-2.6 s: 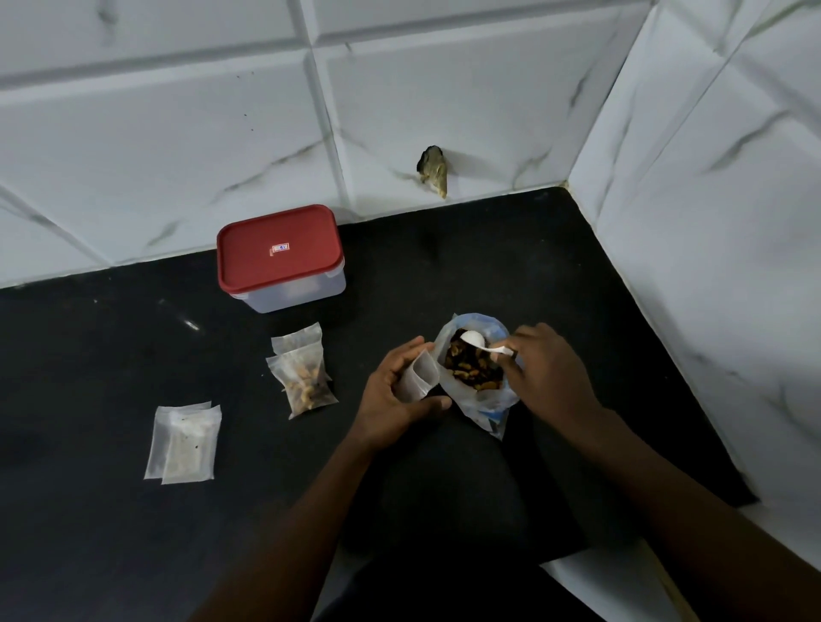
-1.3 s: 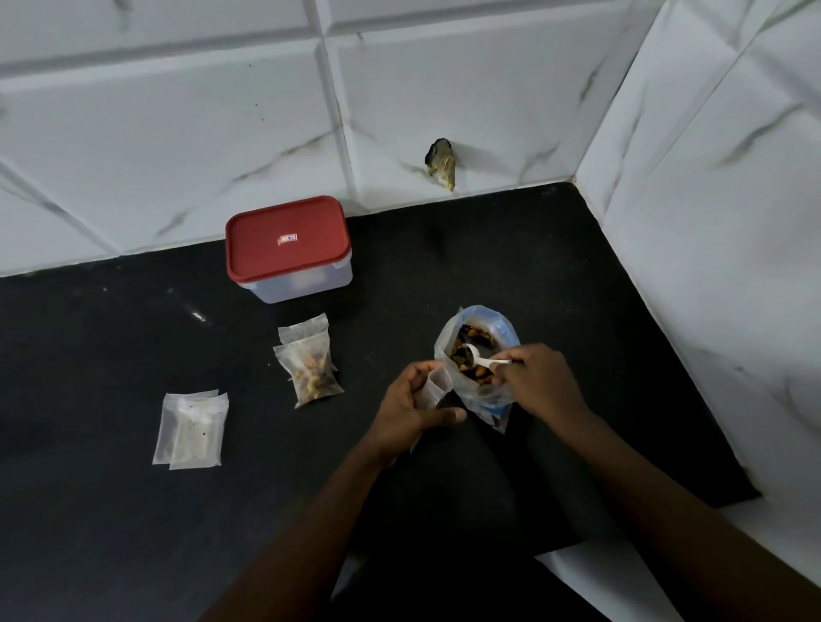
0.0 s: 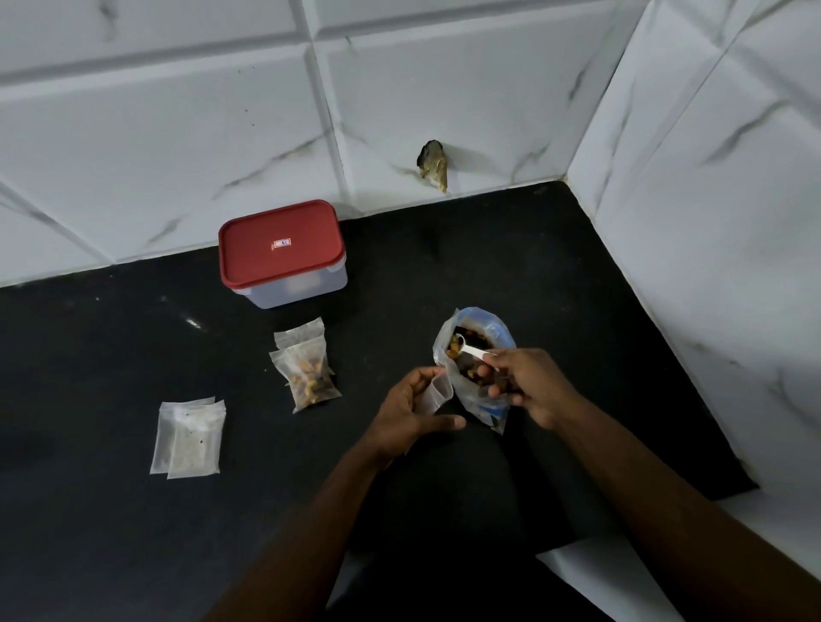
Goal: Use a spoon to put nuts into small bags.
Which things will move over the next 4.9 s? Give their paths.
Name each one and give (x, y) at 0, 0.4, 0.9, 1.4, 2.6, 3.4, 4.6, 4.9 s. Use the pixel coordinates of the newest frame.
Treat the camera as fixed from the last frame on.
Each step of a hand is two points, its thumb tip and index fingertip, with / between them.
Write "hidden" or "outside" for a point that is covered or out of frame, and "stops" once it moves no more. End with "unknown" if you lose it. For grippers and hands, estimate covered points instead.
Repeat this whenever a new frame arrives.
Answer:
white plastic spoon: (472, 350) (485, 347) (463, 351) (449, 374) (447, 375) (445, 372) (456, 361) (454, 365)
small clear zip bag: (435, 394) (422, 388) (419, 371) (425, 375) (425, 375) (422, 376) (429, 373) (430, 373)
left hand: (460, 421)/(448, 371) (447, 410)/(433, 363) (449, 396)/(429, 340) (450, 393)/(440, 355) (445, 392)/(437, 357) (440, 390)/(434, 356) (451, 384)/(441, 349) (450, 383)/(440, 354)
right hand: (486, 357)/(478, 365) (509, 360)/(497, 364) (489, 360)/(478, 363) (467, 376)/(455, 370) (468, 386)/(452, 371) (479, 380)/(465, 367) (490, 371)/(478, 358) (490, 376)/(478, 363)

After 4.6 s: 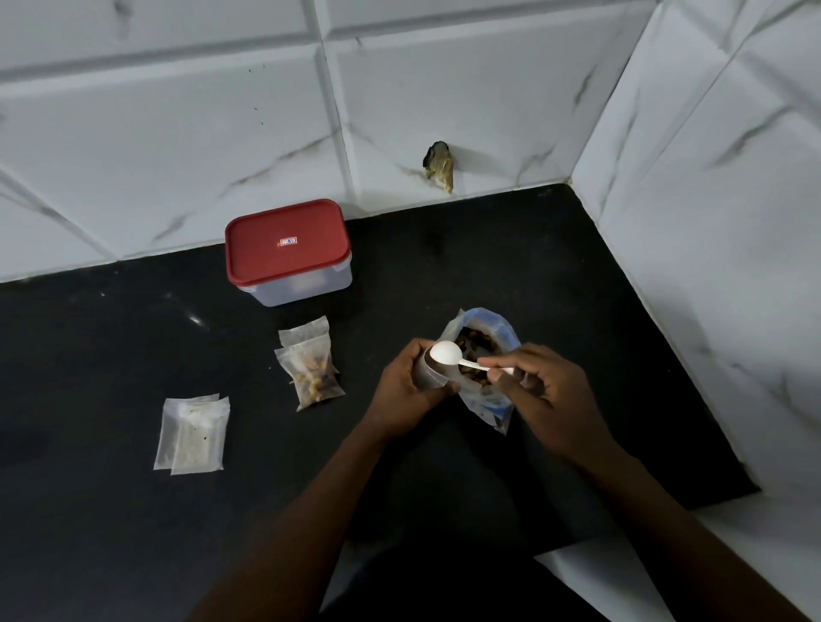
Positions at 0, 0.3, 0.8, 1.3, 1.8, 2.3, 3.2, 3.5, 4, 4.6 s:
white plastic spoon: (462, 360) (460, 364) (497, 348) (485, 346) (471, 358) (468, 360) (478, 359) stops
small clear zip bag: (434, 372) (434, 372) (426, 366) (423, 335) (423, 345) (422, 349) (421, 374) stops
left hand: (456, 383)/(445, 349) (454, 383)/(445, 354) (440, 383)/(438, 351) (450, 347)/(438, 316) (450, 361)/(438, 330) (444, 364)/(437, 335) (441, 392)/(435, 361) (442, 397)/(444, 364) stops
right hand: (496, 371)/(484, 358) (495, 375)/(484, 362) (521, 356)/(515, 354) (493, 356)/(489, 347) (480, 362)/(474, 362) (477, 360)/(470, 358) (489, 363)/(481, 355) (484, 361)/(476, 355) (488, 357)/(480, 350) (488, 355)/(478, 351)

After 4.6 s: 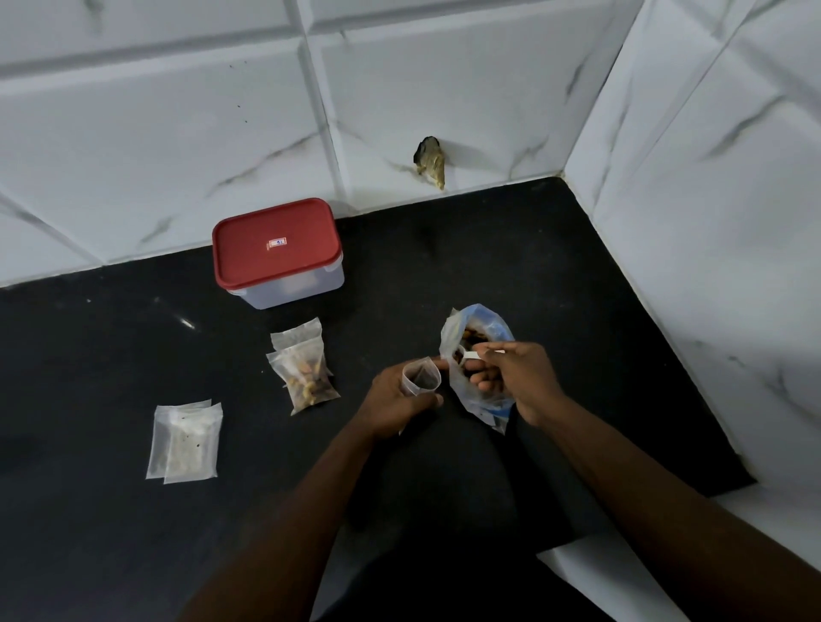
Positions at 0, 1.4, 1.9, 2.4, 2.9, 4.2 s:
white plastic spoon: (471, 355) (482, 351) (444, 389) (438, 384) (451, 380) (478, 361)
small clear zip bag: (421, 378) (419, 376) (427, 385) (421, 390) (425, 387) (432, 398)
left hand: (437, 399)/(444, 361) (453, 394)/(435, 361) (443, 408)/(438, 374) (438, 406)/(428, 369) (439, 405)/(430, 366) (441, 419)/(441, 387)
right hand: (483, 354)/(473, 350) (513, 357)/(494, 349) (456, 398)/(444, 385) (463, 399)/(451, 384) (471, 393)/(467, 372) (481, 364)/(477, 360)

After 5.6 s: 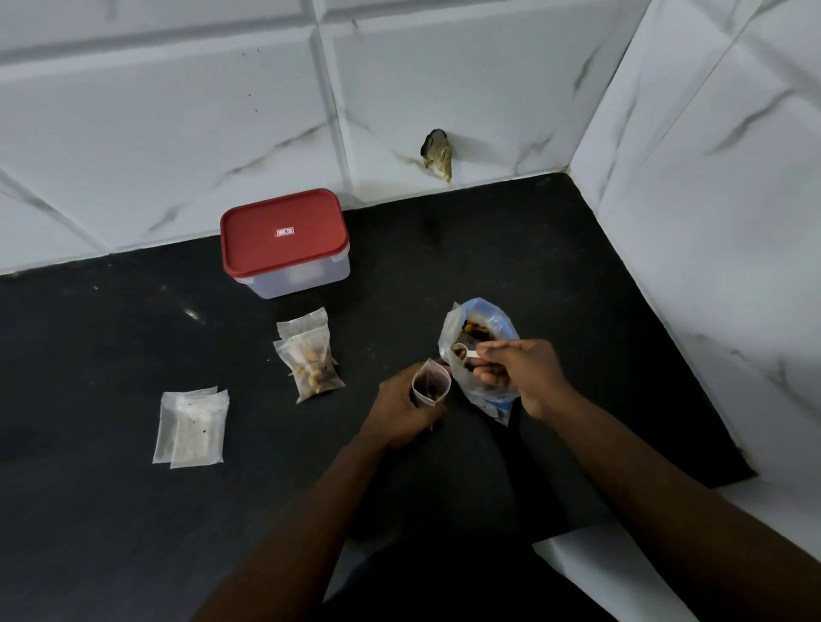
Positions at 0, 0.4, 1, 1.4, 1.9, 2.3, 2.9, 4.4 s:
white plastic spoon: (471, 354) (468, 350) (490, 342) (461, 356) (440, 380) (447, 373) (485, 358) (477, 359)
small clear zip bag: (430, 386) (430, 386) (420, 380) (424, 376) (426, 381) (424, 381) (422, 386) (296, 422)
left hand: (441, 406)/(446, 376) (441, 407)/(447, 382) (439, 398)/(435, 366) (452, 392)/(438, 367) (449, 396)/(438, 371) (447, 398)/(438, 367) (425, 392)/(431, 368) (301, 401)/(313, 401)
right hand: (482, 352)/(479, 350) (479, 350)/(476, 346) (505, 344)/(498, 340) (480, 364)/(472, 352) (455, 388)/(444, 376) (465, 387)/(455, 368) (477, 373)/(474, 345) (323, 402)/(325, 377)

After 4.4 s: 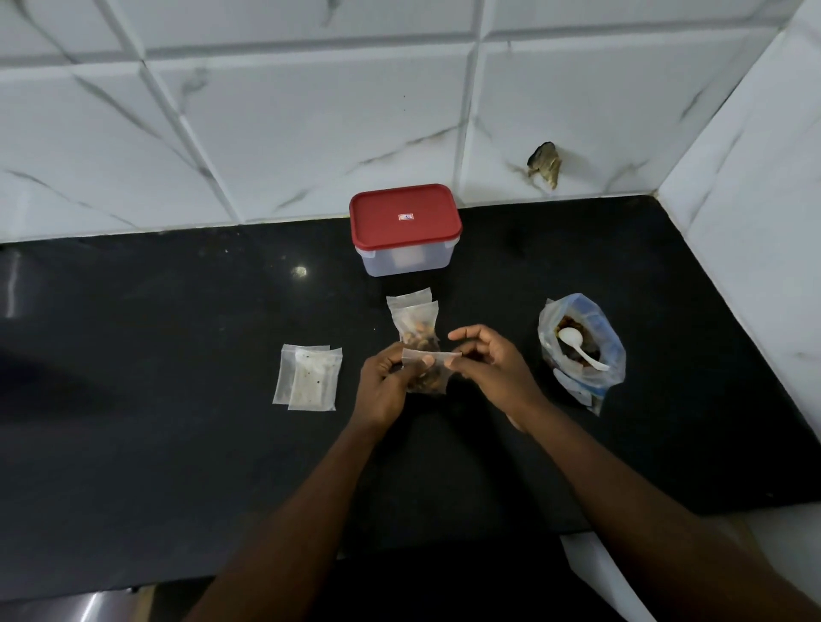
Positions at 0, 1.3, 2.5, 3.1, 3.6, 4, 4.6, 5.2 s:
small clear zip bag: (430, 371) (431, 376) (426, 361) (423, 355) stops
small clear zip bag: (316, 380) (316, 380) (316, 380) (316, 380) (325, 361) (322, 368) (363, 341) (484, 344)
left hand: (422, 360)/(430, 363) (410, 359)/(428, 367) (406, 347)/(414, 349) (394, 342)/(398, 338) (343, 356)/(324, 341) (342, 368)/(290, 357) (391, 359)/(352, 310) (509, 372)/(486, 305)
right hand: (445, 361)/(448, 339) (452, 358)/(460, 344) (439, 345)/(448, 331) (441, 331)/(445, 314) (363, 356)/(359, 342) (337, 359)/(338, 345) (378, 327)/(377, 324) (497, 337)/(497, 328)

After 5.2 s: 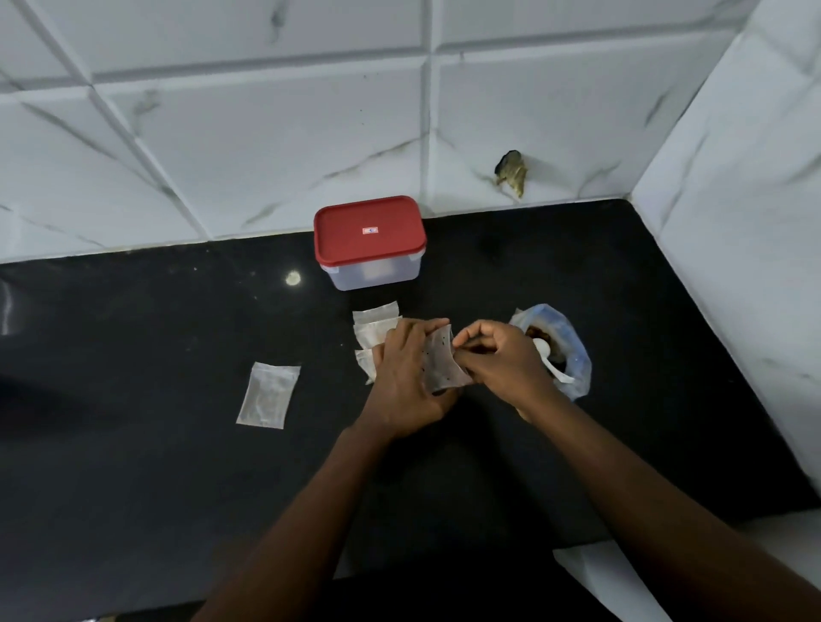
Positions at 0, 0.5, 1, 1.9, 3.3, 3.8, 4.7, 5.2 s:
white plastic spoon: (549, 362) hidden hidden (547, 355) (545, 340) (541, 330) stops
small clear zip bag: (444, 360) (495, 354) (511, 348) (506, 326) (518, 310) (501, 311) (499, 309) (494, 310)
left hand: (464, 390)/(443, 321) (509, 380)/(498, 322) (530, 361)/(519, 333) (538, 347)/(510, 320) (535, 326)/(522, 306) (521, 320)/(512, 317) (517, 321)/(513, 313) (510, 323)/(506, 313)
right hand: (454, 354)/(453, 345) (502, 344)/(497, 343) (515, 342)/(509, 343) (548, 374)/(561, 374) (555, 348)/(555, 347) (558, 339)/(558, 346) (542, 339)/(548, 342) (555, 345)/(554, 339)

